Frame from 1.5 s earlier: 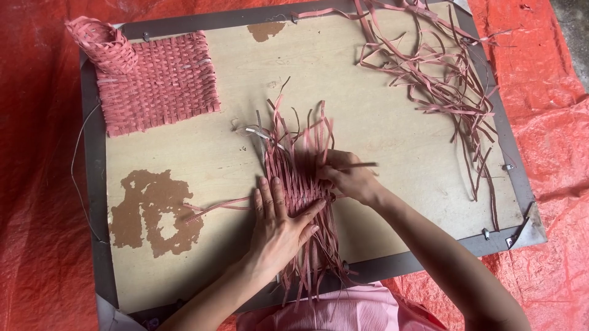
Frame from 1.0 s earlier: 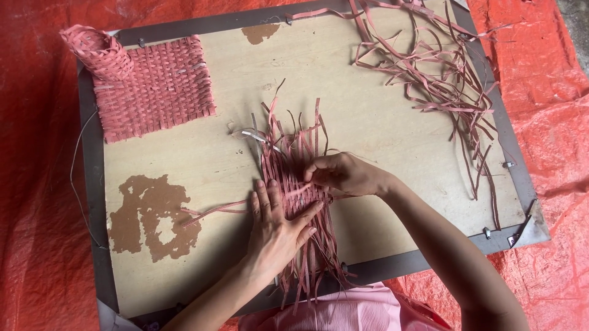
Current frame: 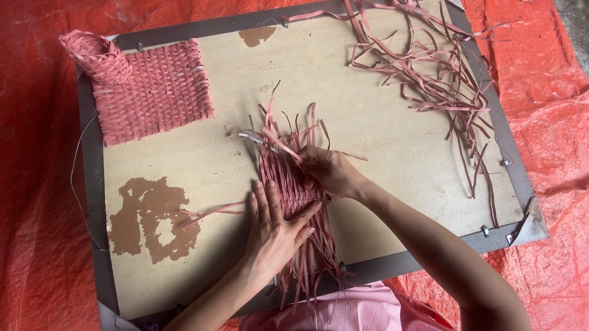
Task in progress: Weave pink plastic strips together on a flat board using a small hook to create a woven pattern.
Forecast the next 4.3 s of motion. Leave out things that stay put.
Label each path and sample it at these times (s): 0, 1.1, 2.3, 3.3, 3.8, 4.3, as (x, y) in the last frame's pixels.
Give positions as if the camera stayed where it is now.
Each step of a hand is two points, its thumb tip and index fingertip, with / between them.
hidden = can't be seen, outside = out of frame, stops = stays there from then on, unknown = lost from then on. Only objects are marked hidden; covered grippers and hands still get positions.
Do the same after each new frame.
single pink plastic weaving strip: (287, 150) (274, 201) (275, 174) (268, 198) (267, 197) (305, 183)
right hand: (303, 163)/(297, 172) (308, 178)/(297, 158) (312, 184)/(306, 178) (303, 182)/(308, 195) (300, 189)/(300, 191) (305, 180)/(303, 179)

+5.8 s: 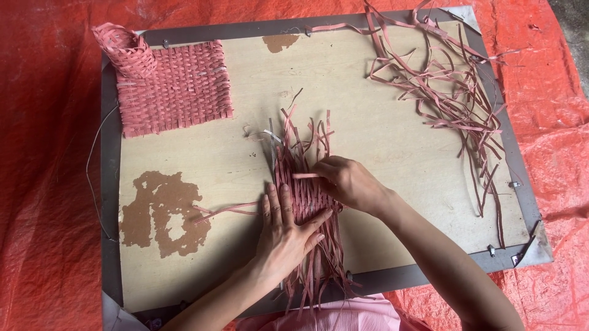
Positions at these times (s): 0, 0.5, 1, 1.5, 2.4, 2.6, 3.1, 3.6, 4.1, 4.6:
single pink plastic weaving strip: (306, 176) (324, 167) (319, 175) (284, 166) (276, 193) (276, 191) (290, 170) (289, 171) (290, 184) (289, 184)
right hand: (314, 179)/(314, 176) (325, 171)/(324, 133) (311, 179)/(308, 146) (307, 205)/(304, 173) (320, 175)/(318, 180) (325, 175)/(325, 177) (335, 179)/(325, 181) (328, 180)/(316, 176) (327, 181)/(317, 181) (324, 185)/(318, 182)

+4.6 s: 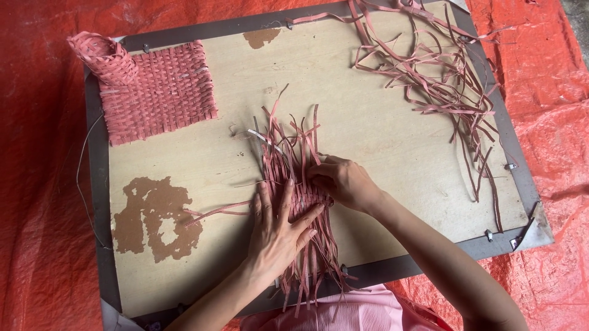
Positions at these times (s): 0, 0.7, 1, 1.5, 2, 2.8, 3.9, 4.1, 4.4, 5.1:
single pink plastic weaving strip: (276, 181) (275, 184) (275, 189) (271, 193) (264, 204) stops
right hand: (313, 179)/(308, 177) (312, 178)/(314, 173) (316, 182)/(305, 180) (321, 183)/(319, 179) (314, 180)/(314, 179) (325, 181)/(328, 191) (326, 181)/(327, 187) (323, 181)/(329, 187) (327, 199)/(322, 193) (333, 200)/(327, 190)

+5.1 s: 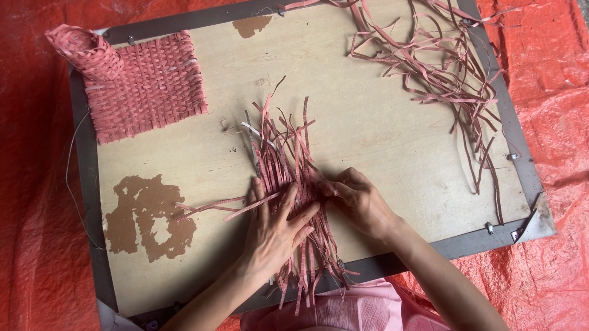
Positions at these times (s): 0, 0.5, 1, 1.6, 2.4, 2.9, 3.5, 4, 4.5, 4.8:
single pink plastic weaving strip: (260, 202) (260, 202) (260, 202) (260, 202) (260, 202) (252, 197) (258, 192) (257, 192) (274, 172) (271, 165)
right hand: (329, 196)/(323, 186) (328, 198)/(321, 182) (331, 197)/(312, 179) (328, 182)/(317, 187) (293, 197)/(292, 191) (288, 183)/(279, 177) (294, 174)/(290, 179) (301, 174)/(281, 180) (296, 177)/(295, 178) (291, 171)/(284, 168)

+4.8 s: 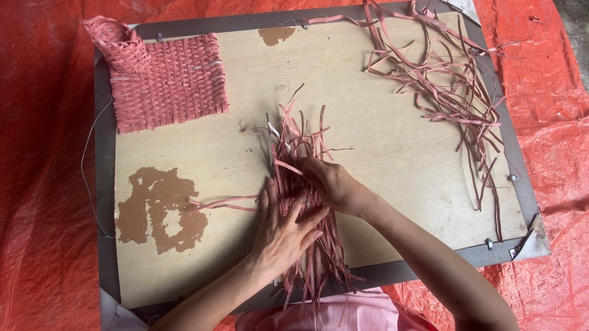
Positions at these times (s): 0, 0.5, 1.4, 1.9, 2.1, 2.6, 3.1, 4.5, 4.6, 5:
single pink plastic weaving strip: (288, 166) (296, 171) (305, 174) (280, 158) (279, 161) (273, 163) (277, 203) (299, 188) (292, 189) (282, 193)
right hand: (306, 174)/(299, 170) (311, 181)/(309, 183) (319, 180)/(310, 185) (309, 167)/(307, 170) (309, 180)/(310, 178) (314, 205)/(305, 182) (303, 182)/(303, 183) (308, 192)/(305, 193) stops

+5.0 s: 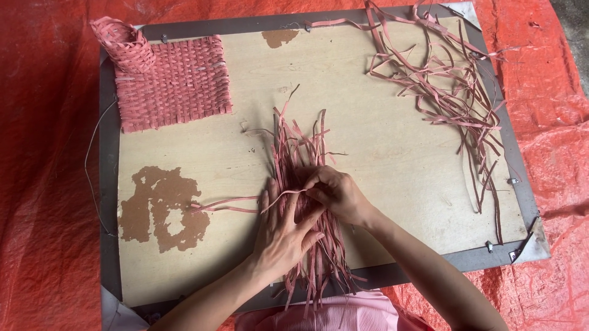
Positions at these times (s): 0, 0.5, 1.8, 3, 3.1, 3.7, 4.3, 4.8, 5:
single pink plastic weaving strip: (283, 193) (293, 188) (263, 199) (259, 197) (259, 197) (259, 197) (269, 169) (286, 187) (291, 189)
right hand: (308, 192)/(306, 191) (314, 191)/(310, 193) (294, 193)/(293, 188) (299, 179)/(303, 177) (301, 179)/(299, 178) (296, 192)/(290, 174) (297, 177)/(302, 181) (304, 191)/(305, 192) (305, 190)/(297, 187)

